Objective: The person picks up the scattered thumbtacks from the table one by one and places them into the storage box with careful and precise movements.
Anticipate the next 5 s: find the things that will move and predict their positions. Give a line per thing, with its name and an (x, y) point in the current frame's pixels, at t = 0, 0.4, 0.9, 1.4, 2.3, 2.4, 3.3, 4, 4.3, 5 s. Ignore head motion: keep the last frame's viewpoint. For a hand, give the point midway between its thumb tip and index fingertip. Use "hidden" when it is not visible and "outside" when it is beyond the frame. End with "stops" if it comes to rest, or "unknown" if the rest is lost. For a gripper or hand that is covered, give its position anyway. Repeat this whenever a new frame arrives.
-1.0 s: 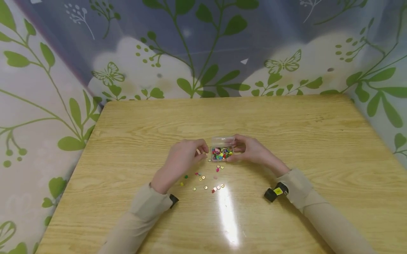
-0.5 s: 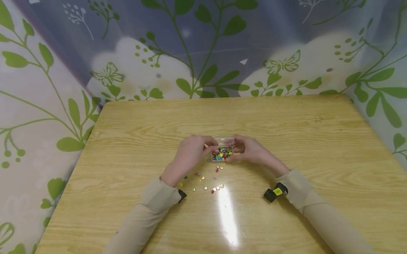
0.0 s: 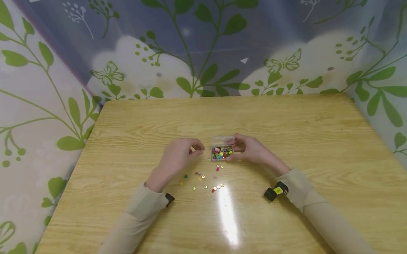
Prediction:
green thumbtack: (186, 176) (186, 175) (189, 164) (210, 153) (219, 146) hidden hidden hidden hidden hidden
yellow thumbtack: (181, 183) (181, 183) (181, 183) (181, 183) (181, 183) (181, 183) (181, 183) (183, 181) (189, 168) (207, 153)
left hand: (203, 151) (189, 172) (191, 166) (211, 153) (220, 144) (220, 143) (188, 163) (185, 176) (190, 167) (207, 152)

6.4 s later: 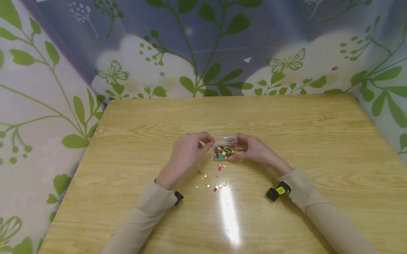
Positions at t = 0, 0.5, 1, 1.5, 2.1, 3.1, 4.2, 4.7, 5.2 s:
gold thumbtack: (196, 187) (196, 187) (196, 186) (200, 167) (219, 150) hidden hidden hidden hidden
pinkish-red thumbtack: (199, 172) (199, 172) (199, 172) (199, 172) (199, 172) (199, 172) (207, 153) (223, 148) hidden
left hand: (213, 143) (201, 171) (197, 180) (200, 167) (218, 150) (204, 157) (208, 153) (225, 148) (220, 143)

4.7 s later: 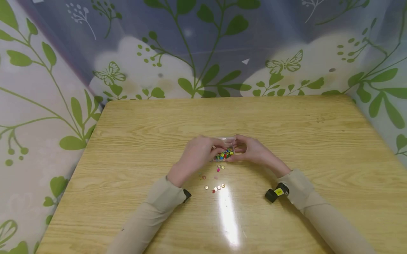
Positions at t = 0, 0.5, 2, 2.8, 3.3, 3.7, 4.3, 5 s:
small metallic thumbtack: (211, 160) (211, 160) (214, 150) hidden hidden hidden hidden hidden
blue-grey thumbtack: (200, 175) (200, 175) (200, 175) (200, 175) (201, 174) (201, 165) (217, 151) (217, 148)
left hand: (224, 149) (218, 144) (213, 149) (210, 154) (202, 172) (202, 163) (217, 150) (217, 148)

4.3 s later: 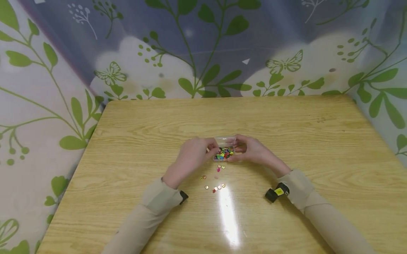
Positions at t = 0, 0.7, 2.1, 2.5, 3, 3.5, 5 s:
pink and gold thumbtack: (204, 177) (204, 177) (209, 162) (218, 153) (226, 146) hidden hidden
yellow thumbtack: (201, 178) (201, 178) (201, 178) (201, 178) (201, 178) (201, 178) (211, 155)
left hand: (217, 150) (217, 148) (210, 160) (218, 154) (227, 146) (214, 154) (212, 156)

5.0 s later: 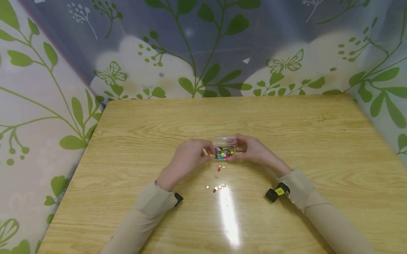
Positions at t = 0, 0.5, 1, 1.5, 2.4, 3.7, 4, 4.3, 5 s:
yellow thumbtack: (212, 155) (222, 147) (223, 148) hidden hidden hidden hidden hidden hidden
gold thumbtack: (207, 187) (207, 187) (207, 187) (207, 187) (207, 187) (220, 149) (222, 147) hidden hidden
left hand: (212, 155) (222, 146) (222, 143) (216, 159) (208, 182) (221, 149) (221, 147) (219, 154) (216, 188)

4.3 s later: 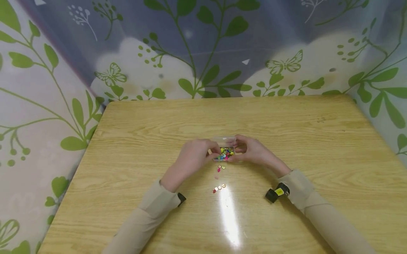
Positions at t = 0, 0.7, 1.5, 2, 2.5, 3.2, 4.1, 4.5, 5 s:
red thumbtack: (214, 191) (214, 191) (213, 172) (219, 154) (224, 148) hidden hidden hidden hidden
pale pink thumbtack: (216, 178) (216, 178) (216, 178) (216, 178) (216, 178) (217, 178) (214, 149) (215, 148) hidden
left hand: (219, 154) (215, 189) (214, 171) (219, 155) (222, 149) (218, 176) (215, 149) (216, 147) (218, 167)

